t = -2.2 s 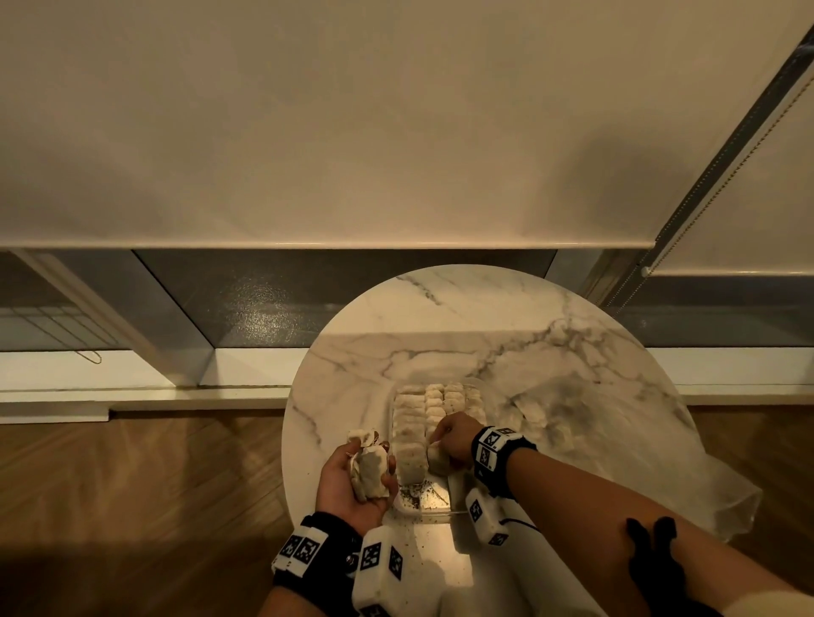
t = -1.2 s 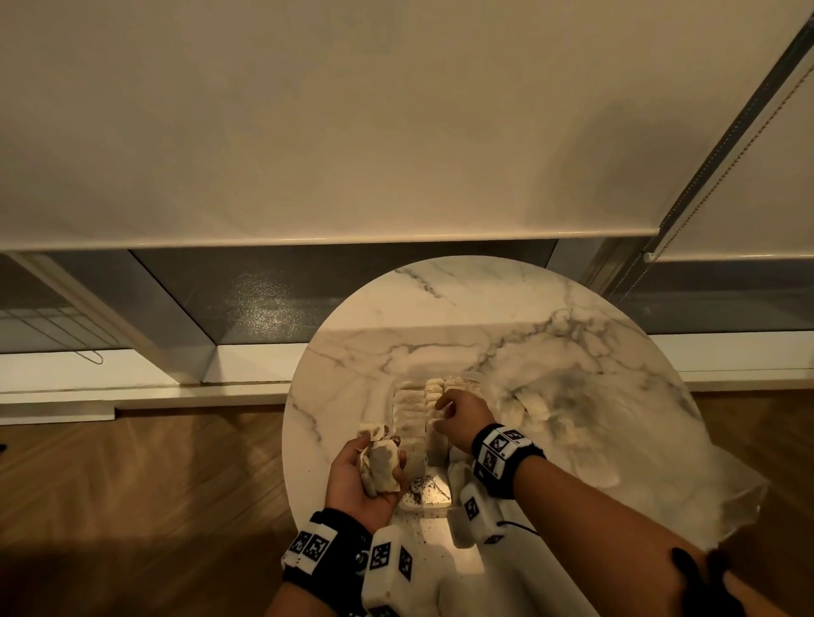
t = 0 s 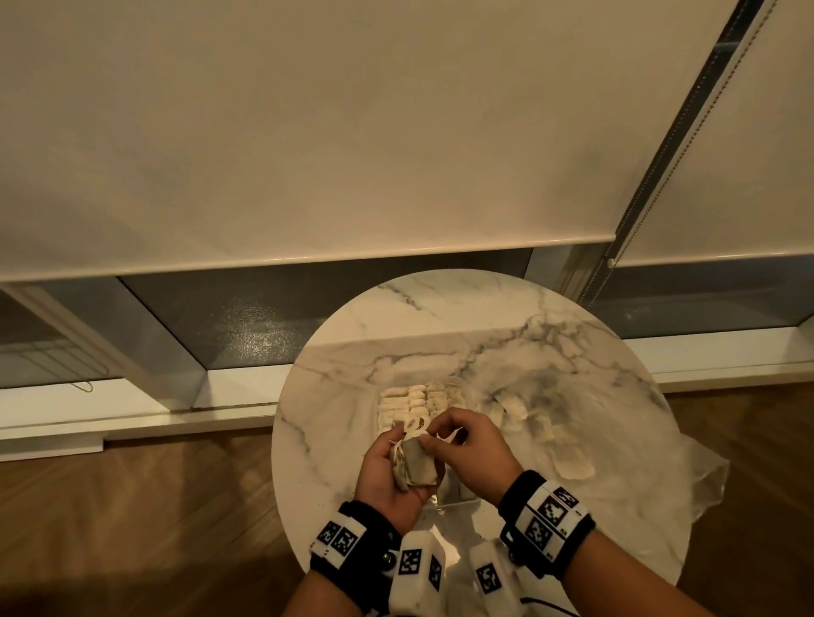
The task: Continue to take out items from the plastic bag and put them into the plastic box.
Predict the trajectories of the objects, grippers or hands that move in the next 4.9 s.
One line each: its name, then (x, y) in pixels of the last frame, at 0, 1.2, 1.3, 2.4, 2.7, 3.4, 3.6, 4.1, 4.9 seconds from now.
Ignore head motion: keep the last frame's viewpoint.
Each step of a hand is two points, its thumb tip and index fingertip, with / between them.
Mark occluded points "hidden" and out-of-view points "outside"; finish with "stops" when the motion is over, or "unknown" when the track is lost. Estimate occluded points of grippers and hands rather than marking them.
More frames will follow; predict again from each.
bunch of white tea bags: (407, 461) (365, 466) (359, 467) (353, 458) (370, 458) (412, 468) (413, 469) (410, 471) (383, 469)
white tea bag: (418, 463) (426, 432) (424, 443) (419, 453) stops
white tea bag: hidden hidden hidden hidden hidden (430, 476) (432, 478) (433, 470) (464, 427)
left hand: (405, 425)/(429, 423) (360, 440)/(384, 443) (355, 440)/(377, 445) (349, 431)/(368, 433) (366, 432)/(387, 432) (422, 431)/(446, 428) (424, 432)/(446, 426) (420, 437)/(447, 443) (382, 443)/(412, 454)
right hand: (421, 436)/(428, 436) (436, 418)/(434, 407) (433, 431)/(429, 424) (430, 443)/(419, 438) (430, 422)/(428, 419) (430, 453)/(439, 453) (434, 456)/(442, 455) (439, 457)/(448, 453) (469, 422)/(475, 424)

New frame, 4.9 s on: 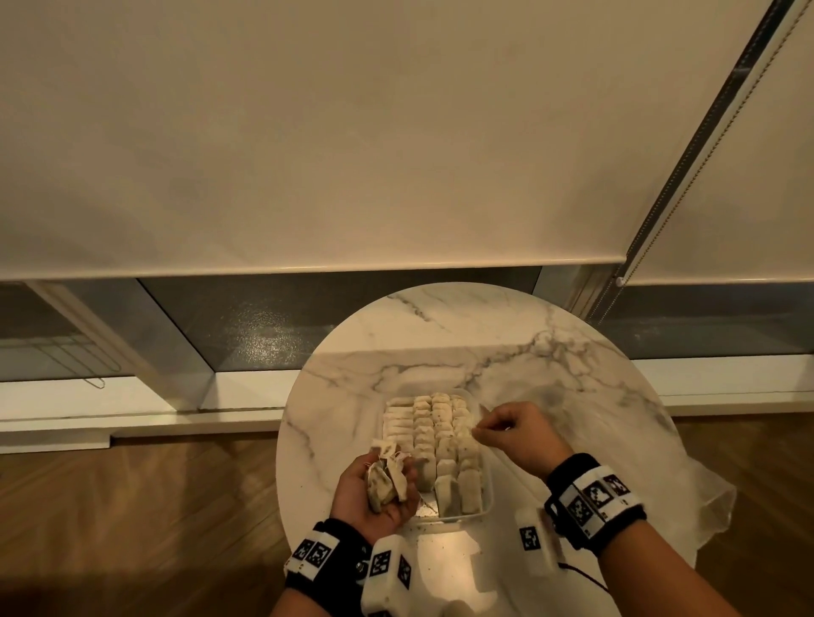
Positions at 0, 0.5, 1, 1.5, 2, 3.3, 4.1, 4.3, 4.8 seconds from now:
bunch of white tea bags: (387, 477) (368, 479) (352, 477) (346, 474) (365, 470) (399, 475) (329, 484) stops
white tea bag: (468, 439) (453, 443) (425, 483) (420, 474) (423, 476) (423, 476) (423, 476) (423, 476) hidden
white tea bag: hidden hidden hidden hidden hidden (447, 455) (441, 440) (438, 461) (425, 483)
left hand: (387, 451)/(415, 464) (365, 455)/(392, 464) (350, 451)/(377, 460) (342, 451)/(366, 456) (361, 442)/(383, 445) (398, 450)/(423, 450) (331, 457)/(354, 456) (326, 458)/(347, 458) (329, 454)/(348, 452)
right hand: (473, 434)/(479, 436) (465, 428)/(468, 431) (427, 466)/(425, 467) (426, 463)/(415, 464) (423, 418)/(420, 414) (453, 446)/(448, 441) (450, 430)/(447, 432) (445, 454)/(445, 449) (435, 481)/(430, 473)

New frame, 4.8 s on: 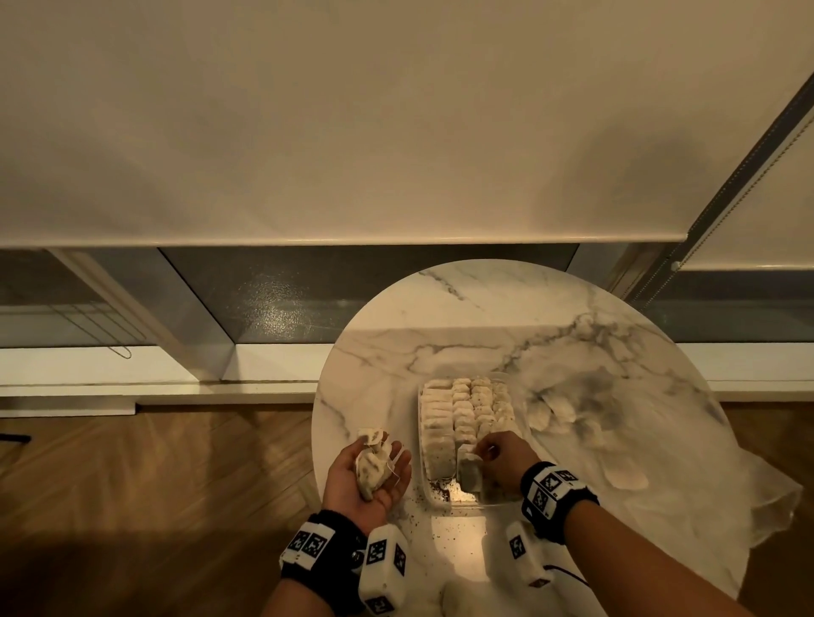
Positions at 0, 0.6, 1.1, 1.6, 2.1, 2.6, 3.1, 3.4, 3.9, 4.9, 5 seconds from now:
bunch of white tea bags: (373, 466) (380, 466) (389, 470) (407, 471) (388, 481) (372, 480) (380, 474) (392, 473) (396, 481) (445, 480) (436, 480)
white tea bag: (468, 468) (467, 471) (478, 434) (488, 428) (469, 463) (466, 475) (468, 465) (466, 455) stops
left hand: (374, 438)/(394, 436) (382, 439)/(403, 439) (389, 443)/(413, 445) (408, 446)/(428, 444) (389, 453)/(410, 454) (370, 453)/(394, 454) (380, 448)/(403, 449) (390, 445)/(414, 451) (393, 454)/(420, 460) (440, 447)/(471, 454) (430, 450)/(461, 454)
right hand: (479, 467)/(474, 458) (467, 479)/(469, 466) (477, 431)/(476, 423) (482, 436)/(480, 418) (472, 444)/(473, 444) (469, 469)/(466, 472) (482, 459)/(476, 456) (462, 484)/(451, 485) (465, 481)/(454, 483) (482, 413)/(479, 418) (486, 409)/(482, 414)

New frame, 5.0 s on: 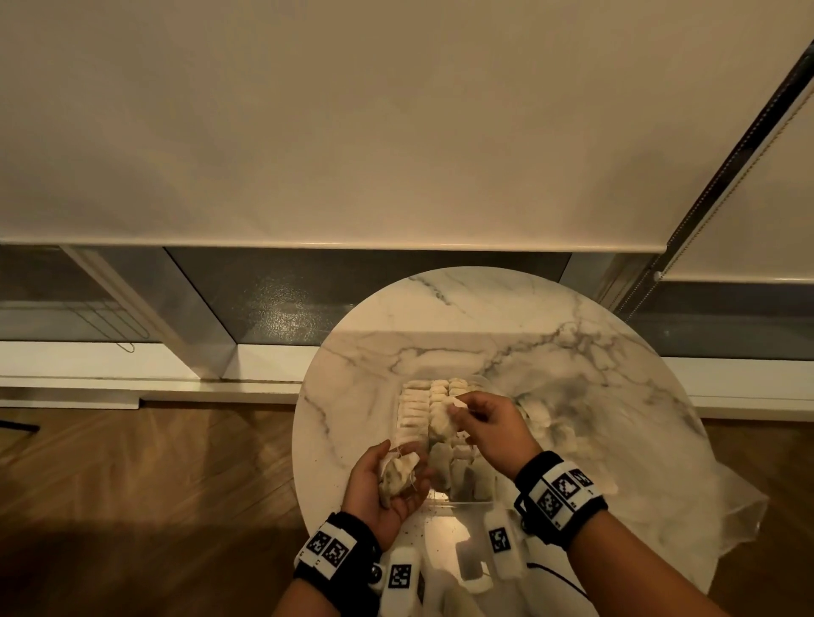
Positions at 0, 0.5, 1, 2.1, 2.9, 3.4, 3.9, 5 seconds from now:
bunch of white tea bags: (398, 473) (364, 475) (344, 473) (347, 464) (359, 473) (371, 473) (400, 463) (364, 465)
white tea bag: (445, 419) (444, 463) (441, 474) (437, 481) stops
white tea bag: hidden hidden hidden hidden hidden hidden (415, 452) (452, 432)
left hand: (395, 444)/(424, 449) (361, 446)/(386, 448) (343, 443)/(366, 445) (347, 434)/(370, 437) (356, 444)/(379, 445) (364, 443)/(390, 444) (400, 435)/(432, 422) (372, 446)/(375, 439)
right hand: (450, 407)/(446, 411) (446, 450)/(443, 447) (443, 465)/(435, 448) (452, 453)/(442, 449) (435, 470)/(431, 463) (438, 459)/(437, 450) (418, 433)/(431, 440) (459, 413)/(459, 405)

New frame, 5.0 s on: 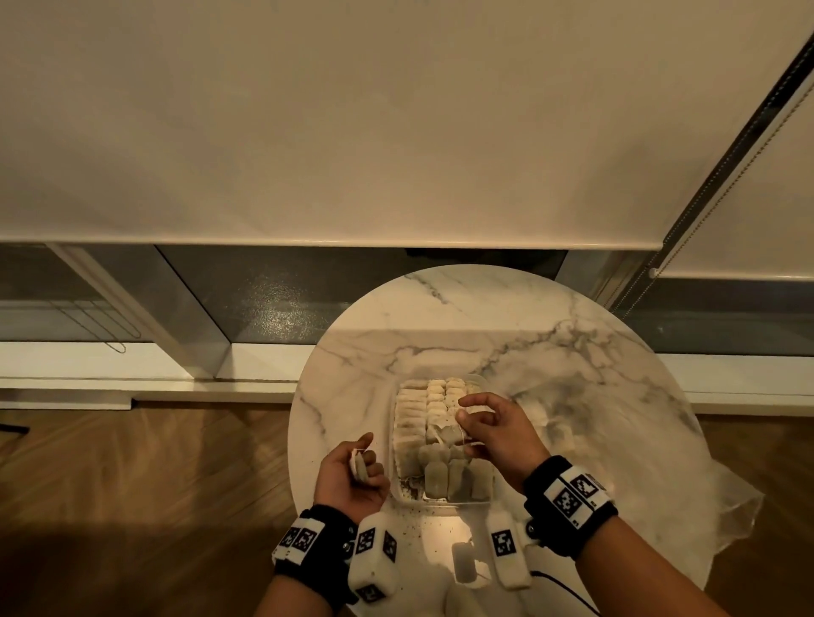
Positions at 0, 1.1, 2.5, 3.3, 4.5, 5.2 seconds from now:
bunch of white tea bags: (361, 467) (389, 476) (389, 461) (413, 461) (398, 469) (423, 460)
white tea bag: (450, 433) (406, 454) (403, 458) (450, 426) (429, 465) hidden
left hand: (369, 447)/(372, 441) (401, 456)/(400, 471) (378, 463)/(398, 446) (432, 471)/(420, 453) (397, 451)/(398, 451) (433, 470)/(431, 454)
right hand: (457, 414)/(457, 405) (410, 447)/(411, 444) (406, 441)/(409, 441) (465, 422)/(467, 423) (434, 467)/(425, 471) (423, 448)/(422, 446)

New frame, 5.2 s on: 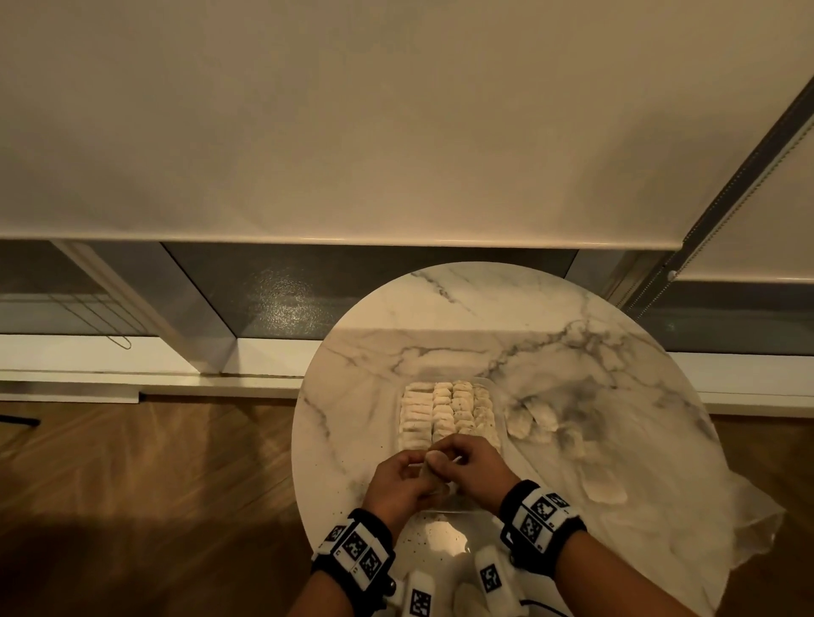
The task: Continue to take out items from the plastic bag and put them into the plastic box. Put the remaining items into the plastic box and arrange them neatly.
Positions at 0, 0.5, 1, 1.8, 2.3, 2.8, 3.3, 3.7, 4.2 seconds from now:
bunch of white tea bags: (429, 468) (434, 466) (442, 479) (446, 470) (445, 474) stops
clear plastic bag: (640, 466) (640, 466) (640, 466) (640, 466) (640, 466) (640, 466) (640, 466) (648, 481) (620, 454)
left hand: (440, 479)/(437, 463) (424, 477)/(421, 466) (438, 479)/(441, 463) (468, 524)/(457, 502) (469, 518)/(463, 489) (499, 505)/(486, 501) (697, 582)/(688, 565) (692, 609)/(665, 559) (614, 475)/(620, 469)
right hand: (429, 457)/(428, 455) (441, 460)/(443, 451) (437, 491)/(439, 478) (470, 471)/(469, 469) (464, 482)/(464, 469) (578, 490)/(576, 481) (776, 559)/(782, 546) (711, 539)/(702, 520) (659, 496)/(646, 498)

